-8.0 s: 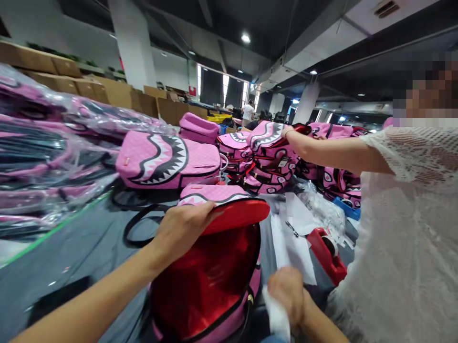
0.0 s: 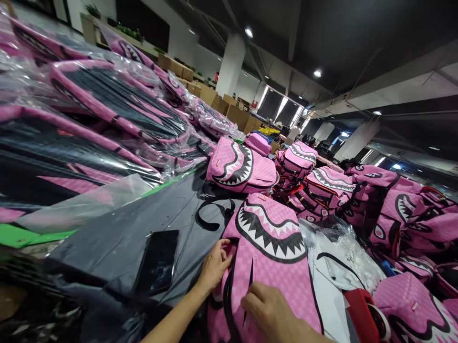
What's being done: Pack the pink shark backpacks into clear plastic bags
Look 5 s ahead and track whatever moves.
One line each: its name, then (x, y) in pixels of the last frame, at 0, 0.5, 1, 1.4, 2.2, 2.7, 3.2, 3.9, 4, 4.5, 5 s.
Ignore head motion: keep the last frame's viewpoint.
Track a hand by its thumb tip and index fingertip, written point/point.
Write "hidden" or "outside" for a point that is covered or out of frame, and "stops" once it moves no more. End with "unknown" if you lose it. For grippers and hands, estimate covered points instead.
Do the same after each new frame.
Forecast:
pink shark backpack: (265, 267) (265, 276) (241, 274) (260, 250) (249, 254) (260, 262) (256, 257) (261, 256) stops
left hand: (233, 252)/(231, 244) (237, 249)/(236, 261) (269, 339)/outside (285, 308)/(286, 321) (250, 316)/(257, 327) outside outside (315, 341)/(300, 332) (319, 340)/(303, 337) (311, 328)/(304, 327) outside
right hand: (247, 302)/(241, 308) (230, 293)/(221, 290) (231, 212)/(230, 212) (300, 314)/(293, 301) (316, 262)/(310, 265) (305, 312)/(303, 298) outside/(291, 323) (301, 330)/(293, 326) (301, 332)/(291, 325) outside outside

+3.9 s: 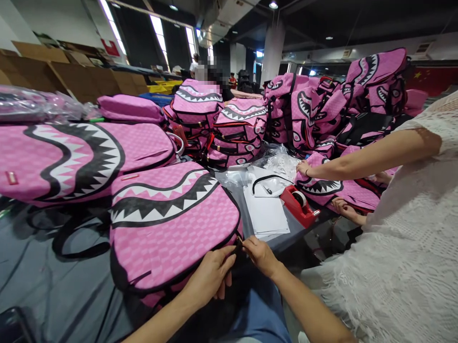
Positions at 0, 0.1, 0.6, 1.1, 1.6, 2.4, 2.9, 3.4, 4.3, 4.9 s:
pink shark backpack: (175, 232) (177, 233) (175, 231) (180, 229) (165, 230) (167, 229) (167, 229) (167, 229) (171, 227) (176, 229)
white tissue paper sheet: hidden hidden hidden hidden (266, 211) (249, 247) (208, 307) (191, 296) (226, 272) (218, 287)
left hand: (240, 255)/(240, 253) (242, 252)/(242, 253) (239, 248)/(242, 247) (208, 302)/(215, 288) (188, 310)/(193, 299) (242, 272)/(242, 257) (177, 325)/(194, 306) (170, 310)/(176, 307) (197, 296)/(209, 285) (189, 308)/(196, 300)
right hand: (242, 249)/(237, 252) (243, 251)/(236, 252) (245, 261)/(241, 268) (202, 302)/(190, 320) (259, 226)/(261, 228) (246, 277)/(245, 283) (217, 292)/(224, 289) (209, 281)/(214, 284) (237, 240)/(244, 240) (232, 268)/(234, 267)

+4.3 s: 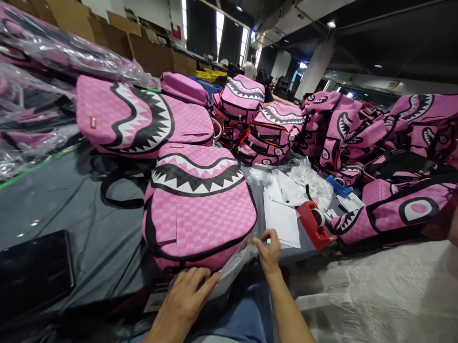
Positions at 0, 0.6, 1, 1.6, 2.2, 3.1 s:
white tissue paper sheet: (233, 267) (223, 279) (216, 258) (217, 258) (211, 274) (206, 284)
left hand: (209, 281)/(221, 274) (202, 290)/(208, 285) (189, 264)/(189, 267) (182, 270)/(186, 277) (175, 282)/(187, 281) (180, 285)/(185, 290)
right hand: (251, 239)/(257, 241) (241, 265)/(242, 265) (233, 249)/(239, 243) (234, 252)/(237, 250) (235, 259)/(228, 262) (218, 274)/(220, 274)

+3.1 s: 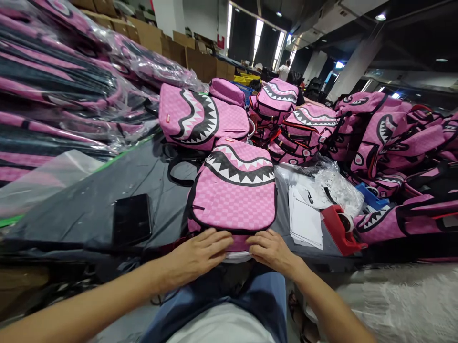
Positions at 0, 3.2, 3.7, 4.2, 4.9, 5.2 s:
white tissue paper sheet: (236, 257) hidden hidden (255, 247) (257, 245) (258, 244)
right hand: (248, 250)/(249, 251) (352, 249)/(351, 255) (355, 253)/(359, 264) (267, 265)/(260, 273) (244, 249)/(241, 253) (243, 249)/(245, 251)

